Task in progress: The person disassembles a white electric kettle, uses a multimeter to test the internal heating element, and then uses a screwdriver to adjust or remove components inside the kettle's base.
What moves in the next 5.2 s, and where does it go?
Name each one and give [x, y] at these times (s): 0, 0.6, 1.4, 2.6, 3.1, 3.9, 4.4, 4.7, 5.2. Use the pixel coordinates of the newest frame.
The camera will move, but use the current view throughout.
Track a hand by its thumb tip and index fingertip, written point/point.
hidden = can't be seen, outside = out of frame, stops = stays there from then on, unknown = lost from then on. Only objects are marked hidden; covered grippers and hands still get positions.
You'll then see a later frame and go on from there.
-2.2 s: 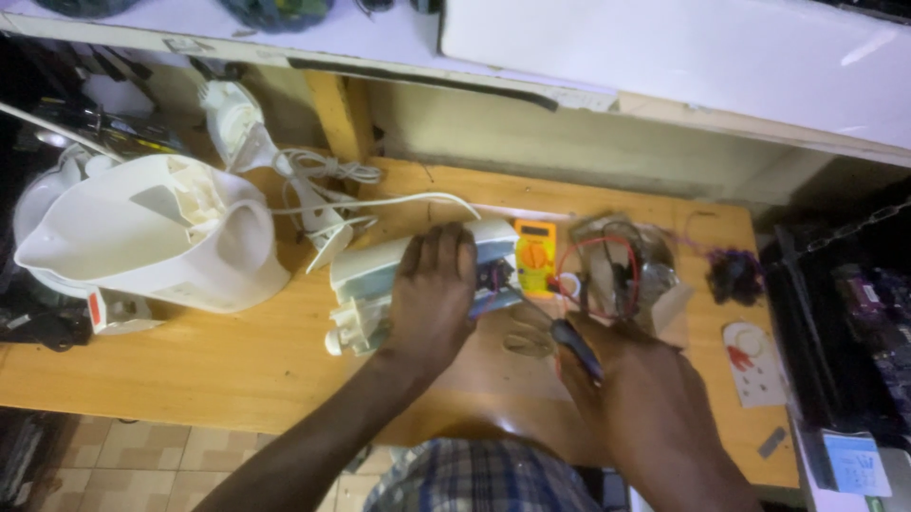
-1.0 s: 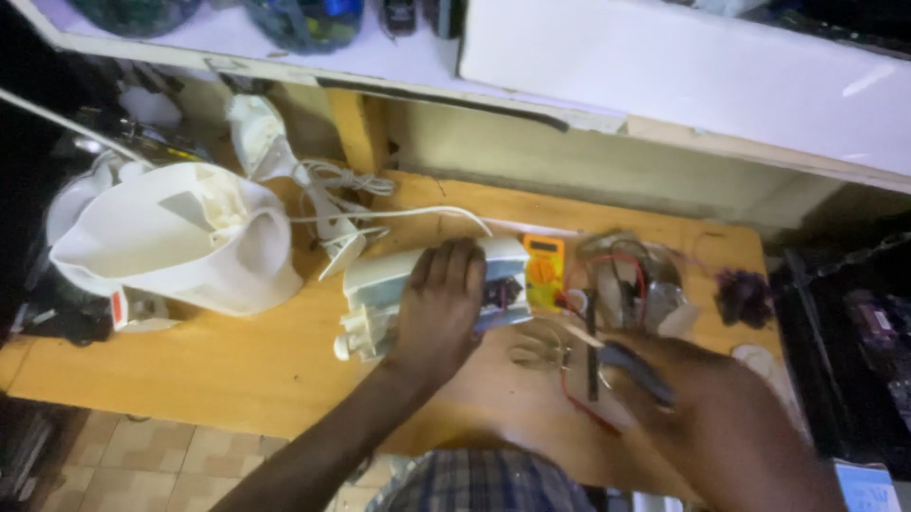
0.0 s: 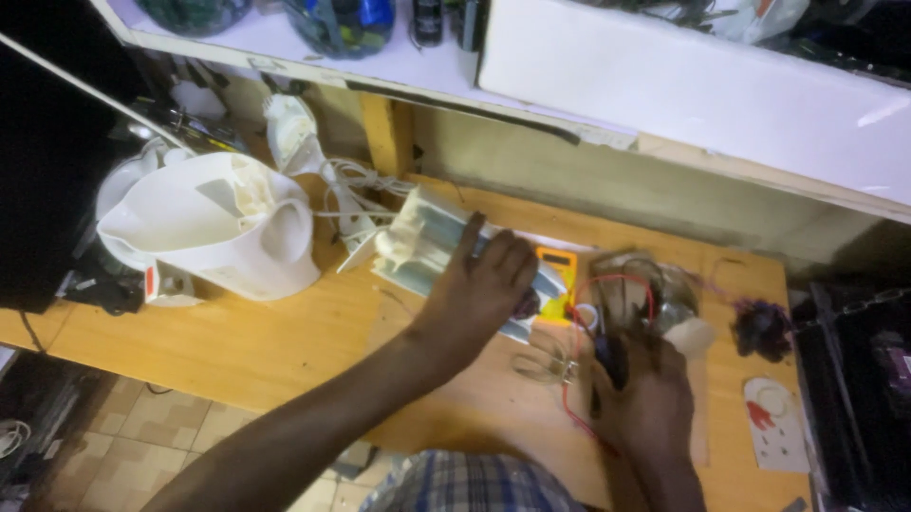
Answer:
cream and blue kettle body: [455, 265] [473, 243] [425, 248] [396, 242] [400, 242] [396, 239] [399, 238] [400, 237] [407, 239]
blue-handled screwdriver: [609, 356] [605, 362] [599, 373] stops
white power cord with black plug: hidden hidden hidden [488, 340] [510, 334] [509, 311] [454, 343] [459, 338] [454, 322]
left hand: [517, 290]/[528, 254] [536, 288]/[556, 250] [487, 334]/[421, 239] [436, 289]/[402, 224] [436, 291]/[394, 223] [434, 287]/[404, 229] [434, 285]/[390, 224] [436, 284]/[399, 227] [441, 292]/[393, 221]
right hand: [585, 362]/[618, 332] [506, 340]/[547, 251] [438, 314]/[494, 258] [499, 360]/[500, 334] [519, 359]/[527, 332] [517, 327]/[519, 315] [457, 356]/[453, 319] [464, 355]/[456, 319] [458, 344]/[459, 314]

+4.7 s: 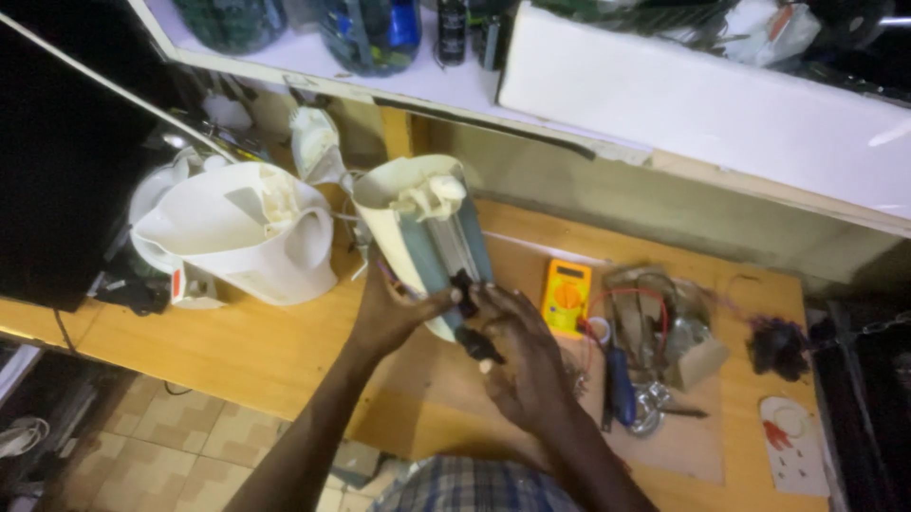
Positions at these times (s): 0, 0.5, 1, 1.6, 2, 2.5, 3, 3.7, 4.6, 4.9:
cream and blue kettle body: [423, 245] [430, 247] [427, 244] [433, 251] [435, 252] [444, 254] [440, 253] [461, 268] stops
white power cord with black plug: [478, 344] [473, 329] [505, 339] [497, 329] [498, 327] [501, 332] [553, 327] [546, 348] [511, 357] [503, 366]
left hand: [457, 291]/[422, 235] [462, 299]/[416, 230] [458, 293]/[412, 233] [464, 305]/[411, 229] [466, 304]/[416, 235] [471, 312]/[417, 242] [470, 316]/[417, 239] [435, 372]/[399, 308] [465, 396]/[476, 390] [457, 386]/[475, 376]
right hand: [485, 361]/[476, 326] [478, 350]/[479, 321] [510, 362]/[520, 333] [495, 349]/[511, 335] [492, 344]/[509, 326] [494, 346]/[510, 329] [559, 333]/[564, 328] [549, 357]/[553, 346] [500, 368]/[497, 336] [501, 384]/[509, 353]

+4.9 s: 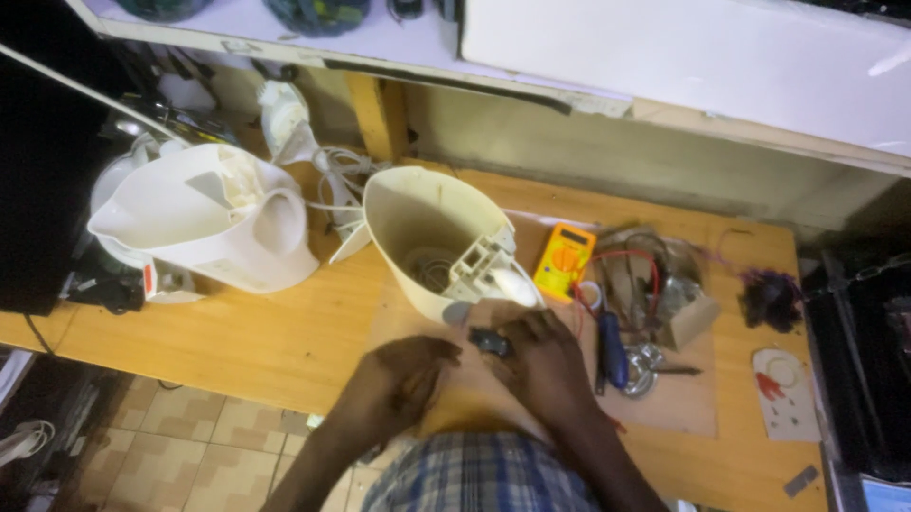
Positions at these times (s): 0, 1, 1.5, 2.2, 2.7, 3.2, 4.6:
white power cord with black plug: [490, 343] [479, 344] stops
left hand: [438, 368]/[457, 356] [424, 270]/[418, 269] [475, 267]/[482, 289] [466, 285]/[474, 274] [443, 285]/[445, 264] [441, 283]/[463, 268] [457, 277]/[478, 267]

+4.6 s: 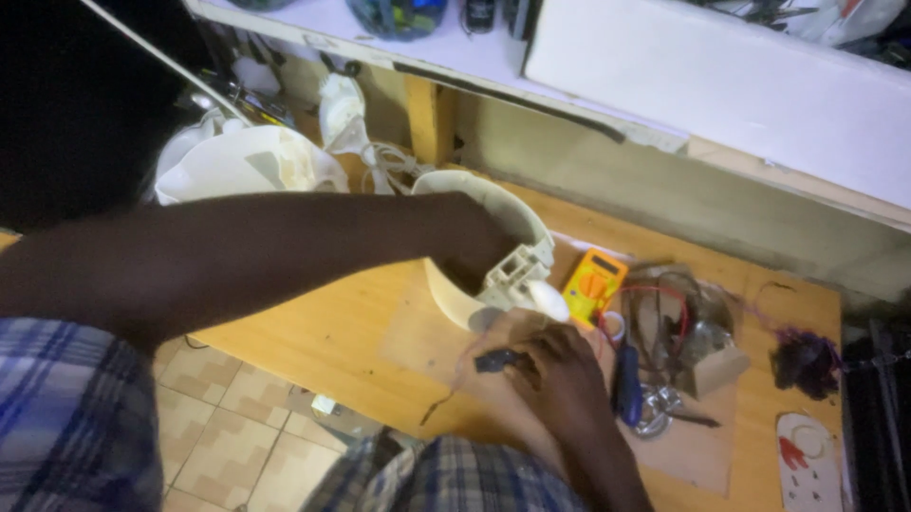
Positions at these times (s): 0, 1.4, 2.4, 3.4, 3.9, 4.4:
cream and blue kettle body: [484, 253] [488, 315] [503, 307] [512, 301] [496, 297] [505, 288]
yellow multimeter with leads: [594, 287] [594, 287] [594, 287] [594, 287] [594, 287] [640, 290]
white power cord with black plug: [497, 361] [529, 378] stops
left hand: [494, 287]/[516, 280] [419, 303]/[416, 276] [454, 294]/[445, 278] [465, 290]/[455, 271] [449, 286]/[442, 276] [449, 309]/[438, 290]
right hand: [505, 369]/[510, 349] [597, 350]/[596, 339] [682, 373]/[673, 377] [674, 369]/[697, 394] [680, 356]/[679, 355] [605, 316]/[639, 320]

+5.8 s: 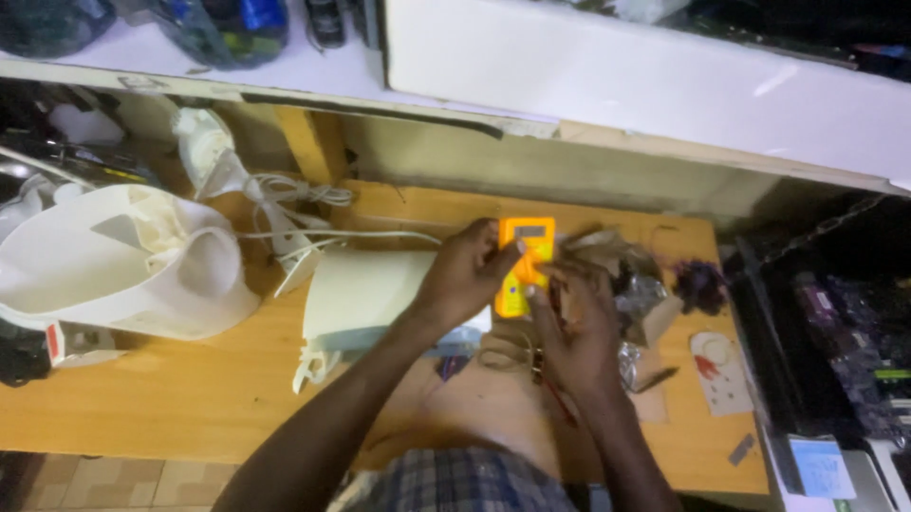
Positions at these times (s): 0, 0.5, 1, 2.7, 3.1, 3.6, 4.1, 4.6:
yellow multimeter with leads: [524, 266] [523, 274] [527, 275] hidden [436, 291] [557, 334] [484, 255] [529, 272]
left hand: [523, 248]/[515, 245] [520, 247]/[510, 252] [525, 254]/[521, 256] outside [392, 258]/[413, 266] [515, 322]/[528, 327] [454, 267]/[460, 244] [497, 276]/[498, 250]
right hand: [528, 289]/[539, 265] [533, 286]/[524, 284] [532, 299]/[539, 297] [544, 295]/[546, 285] [572, 313]/[537, 277] [545, 327]/[544, 330] [513, 331]/[494, 320] [541, 343]/[533, 319]

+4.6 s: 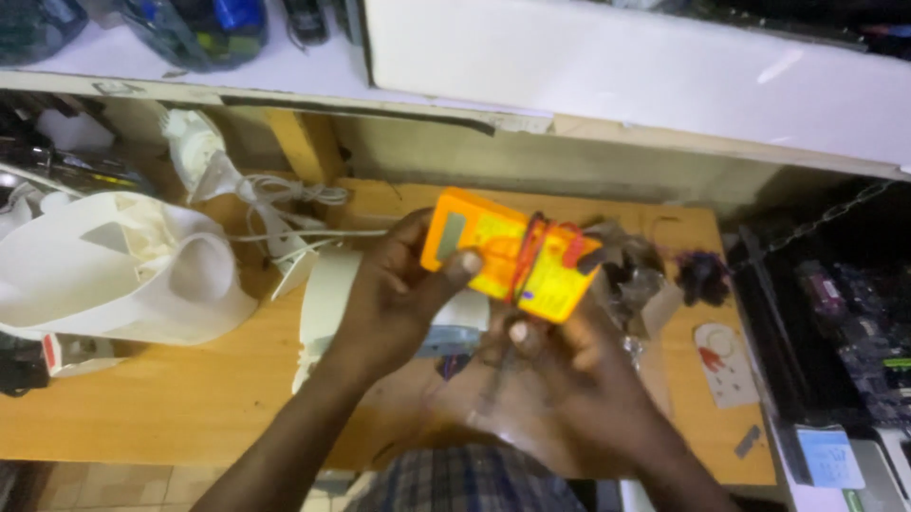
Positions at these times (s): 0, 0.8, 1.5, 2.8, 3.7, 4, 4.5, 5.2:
blue-handled screwdriver: [580, 340] [580, 340] [580, 340] [582, 315] [594, 315] [572, 313] hidden hidden
yellow multimeter with leads: [512, 256] [722, 196] [678, 225] [677, 237] stops
thin black wrench: [562, 297] [562, 297] [562, 297] [562, 297] [562, 297] [562, 297] [544, 306] hidden
left hand: [476, 261]/[478, 234] [557, 300]/[560, 272] [567, 317]/[577, 295] [555, 404]/[567, 358] [546, 389]/[552, 351] [386, 323]/[392, 330] [339, 377]/[306, 332] [332, 326]/[292, 295]
right hand: [525, 328]/[519, 304] [742, 233]/[751, 206] [724, 210]/[719, 219] [562, 325]/[588, 325] [592, 328]/[611, 333] [558, 319]/[569, 334] [531, 327]/[558, 336] [567, 306]/[567, 305]

